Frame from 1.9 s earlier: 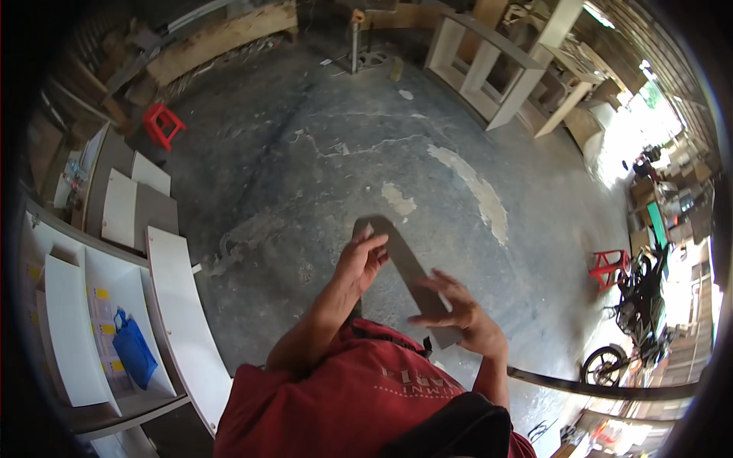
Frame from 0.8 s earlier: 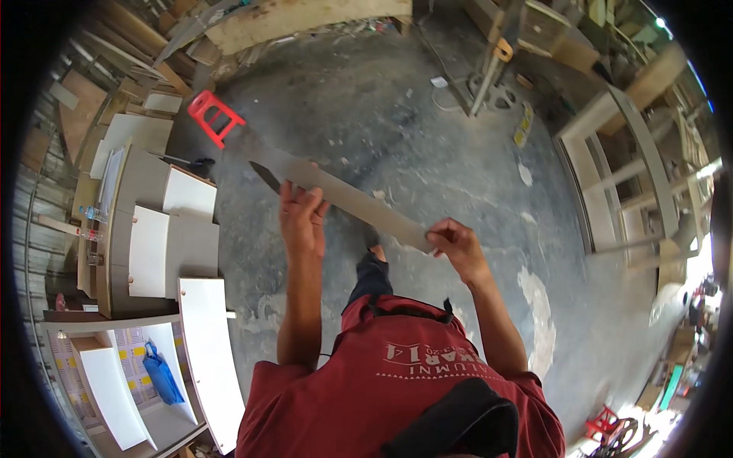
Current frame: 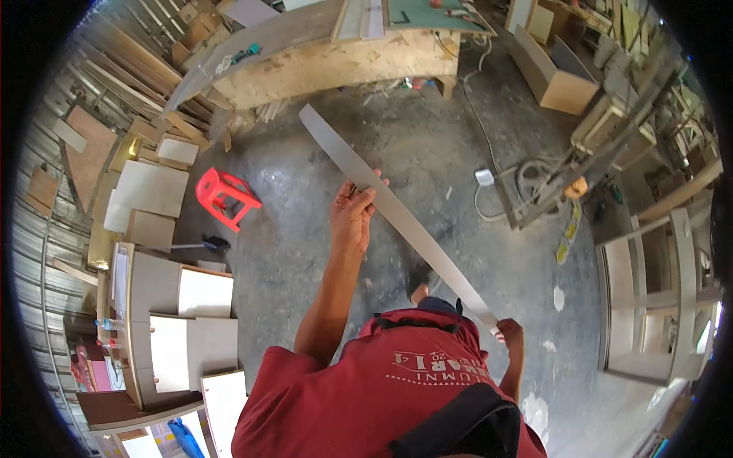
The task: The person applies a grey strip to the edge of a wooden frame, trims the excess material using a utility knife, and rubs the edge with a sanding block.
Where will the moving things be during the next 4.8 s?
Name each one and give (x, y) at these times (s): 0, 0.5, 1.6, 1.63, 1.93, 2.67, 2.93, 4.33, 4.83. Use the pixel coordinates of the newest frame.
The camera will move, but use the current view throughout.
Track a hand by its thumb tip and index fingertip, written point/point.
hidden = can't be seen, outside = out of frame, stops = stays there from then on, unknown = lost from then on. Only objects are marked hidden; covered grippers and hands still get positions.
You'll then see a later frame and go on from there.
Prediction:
long grey edging strip: (395, 215) (392, 121) (500, 31) (504, 32) (521, 30) (547, 48) (566, 33) (548, 25) (550, 31)
short grey strip offcut: hidden hidden (555, 64) (555, 64) (555, 64) (555, 64) (555, 64) (543, 78) (543, 82)
left hand: (374, 190)/(367, 173) (362, 70)/(355, 69) outside outside outside (538, 41)/(532, 43) (527, 38)/(524, 42) (540, 16)/(539, 16) (544, 21)/(543, 21)
right hand: (498, 322)/(497, 320) (504, 206)/(505, 210) (548, 106)/(545, 110) (552, 104)/(550, 108) (557, 98)/(554, 100) (560, 60)/(560, 61) (572, 36)/(572, 35) (549, 79)/(544, 80) (546, 84)/(543, 85)

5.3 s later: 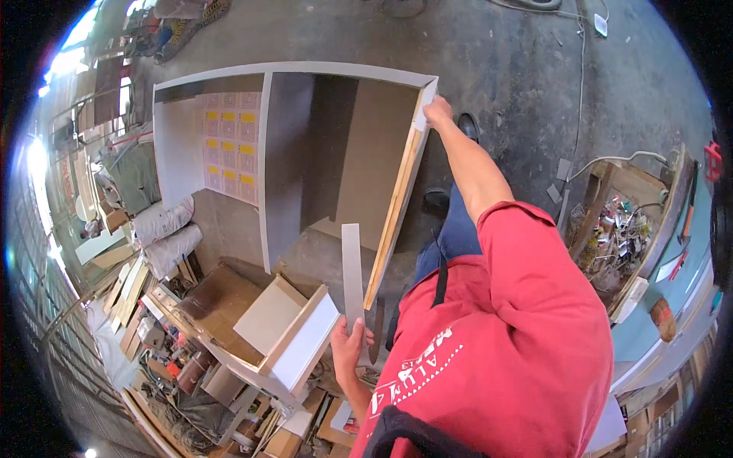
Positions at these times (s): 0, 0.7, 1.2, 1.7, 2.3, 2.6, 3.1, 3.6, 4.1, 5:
long grey edging strip: (353, 278) (347, 218) (384, 216) (438, 208) (426, 186) (425, 180) (413, 172) (443, 204) (419, 195) (401, 209)
short grey strip offcut: (424, 106) (667, 210) hidden hidden hidden hidden hidden (646, 229) (578, 170) (429, 99)
left hand: (362, 318)/(363, 319) (358, 265)/(350, 263) (393, 269)/(387, 261) (410, 320)/(404, 304) (412, 291)/(404, 285) (408, 284)/(399, 278) (398, 269)/(384, 249) (419, 263)/(421, 260) (409, 257)/(411, 256) (404, 263)/(407, 262)
right hand: (425, 108)/(430, 106) (657, 217)/(661, 217) (445, 183)/(437, 181) (475, 90)/(474, 89) (439, 104)/(440, 104) (441, 105)/(444, 106) (434, 98)/(435, 97) (492, 176)/(497, 167) (676, 237)/(683, 238) (441, 101)/(440, 98)

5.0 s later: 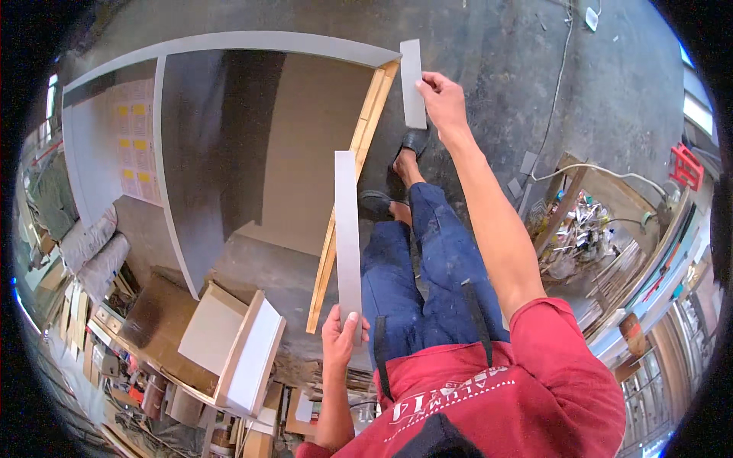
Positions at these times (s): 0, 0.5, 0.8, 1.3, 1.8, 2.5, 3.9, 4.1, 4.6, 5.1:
long grey edging strip: (347, 235) (344, 234) (342, 229) (340, 225) (344, 224) (347, 223) (367, 195) (366, 192) stops
short grey strip offcut: (412, 84) (384, 87) (381, 88) (404, 89) (400, 58) (392, 55) hidden hidden hidden hidden
left hand: (354, 312)/(357, 308) (350, 313)/(352, 311) (348, 313)/(350, 309) (347, 311)/(349, 307) (350, 310)/(353, 304) (350, 306)/(353, 303) (335, 325)/(320, 307) (336, 312)/(321, 293) (338, 302)/(324, 281) (336, 304)/(323, 283)
right hand: (417, 82)/(415, 77) (388, 95)/(395, 97) (386, 96)/(394, 100) (417, 95)/(418, 91) (427, 62)/(421, 55) (396, 73)/(393, 50) (411, 68)/(417, 60) (408, 64)/(422, 48) (418, 72)/(430, 53) (416, 69)/(425, 52)

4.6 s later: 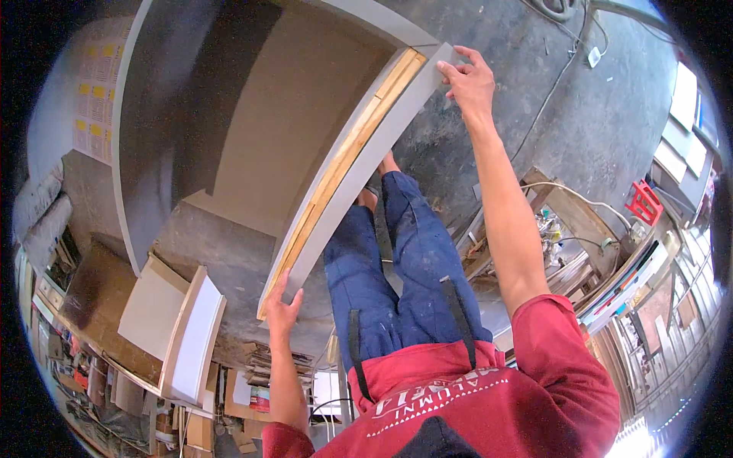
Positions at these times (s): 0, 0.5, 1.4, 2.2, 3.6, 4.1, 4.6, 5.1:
short grey strip offcut: hidden hidden hidden hidden (449, 86) (447, 86) (400, 122) (447, 66)
right hand: (439, 65)/(453, 50) (438, 61)/(449, 47) (432, 55)/(438, 38) (410, 83)/(420, 71) (445, 66)/(441, 60) (447, 70)/(442, 63) (414, 96)/(412, 95) (458, 59)/(454, 50)

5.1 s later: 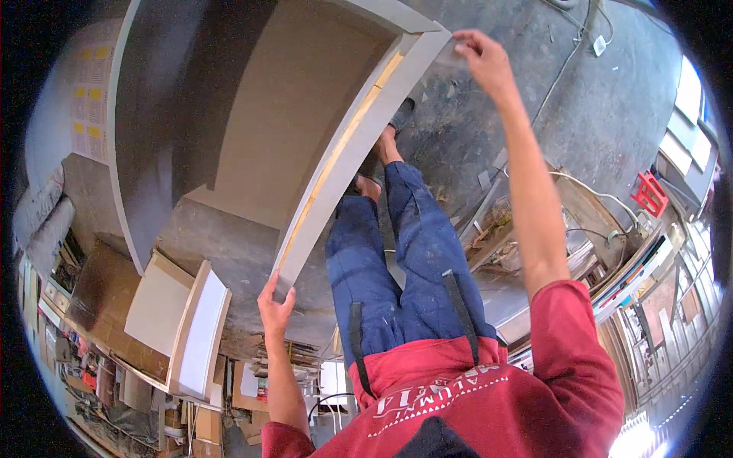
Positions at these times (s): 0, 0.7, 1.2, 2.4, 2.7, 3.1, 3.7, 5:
long grey edging strip: (346, 164) (343, 161) (333, 156) (333, 160) (329, 161) (335, 154) (334, 161) (337, 149)
short grey strip offcut: (450, 53) (453, 27) (440, 22) hidden hidden (442, 12) stops
left hand: (291, 290)/(277, 271) (290, 290)/(276, 270) (285, 290)/(271, 271) (285, 284)/(271, 264) (283, 282)/(270, 262) (289, 274)/(274, 250) (288, 273)/(275, 250) (285, 286)/(271, 263)
right hand: (461, 46)/(456, 36) (454, 15)/(446, 15) (437, 10)/(430, 10) (428, 45)/(401, 30) (423, 48)/(401, 36) (435, 63)/(435, 37) (397, 82)/(376, 72) (392, 88)/(372, 76)

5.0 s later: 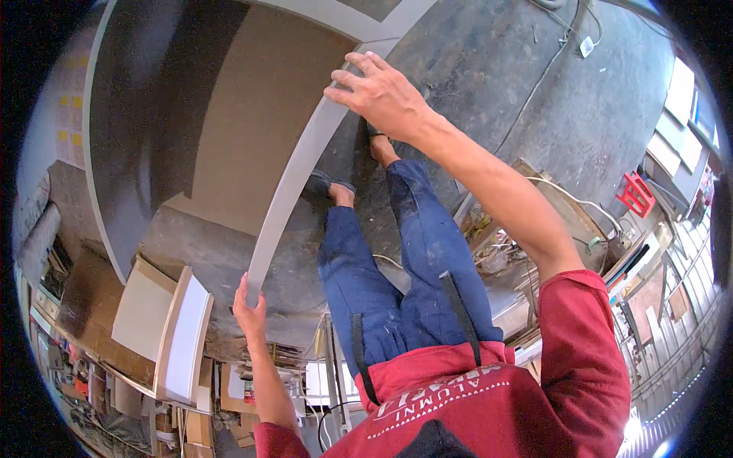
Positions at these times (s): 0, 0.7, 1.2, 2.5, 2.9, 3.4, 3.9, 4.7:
long grey edging strip: (301, 163) (291, 188) (289, 190) (312, 171) (297, 183) (287, 206) (284, 215) (275, 237)
left hand: (258, 296)/(244, 274) (250, 329)/(231, 308) (258, 314)/(240, 295) (260, 309)/(242, 290) (259, 309)/(241, 290) (264, 303)/(245, 284) (264, 297)/(245, 279) (264, 292)/(241, 278)
right hand: (352, 99)/(332, 88) (366, 90)/(337, 84) (381, 75)/(345, 63) (377, 104)/(343, 95) (358, 103)/(332, 93) (356, 116)/(327, 107) (345, 125)/(315, 118) (304, 202)/(279, 199)

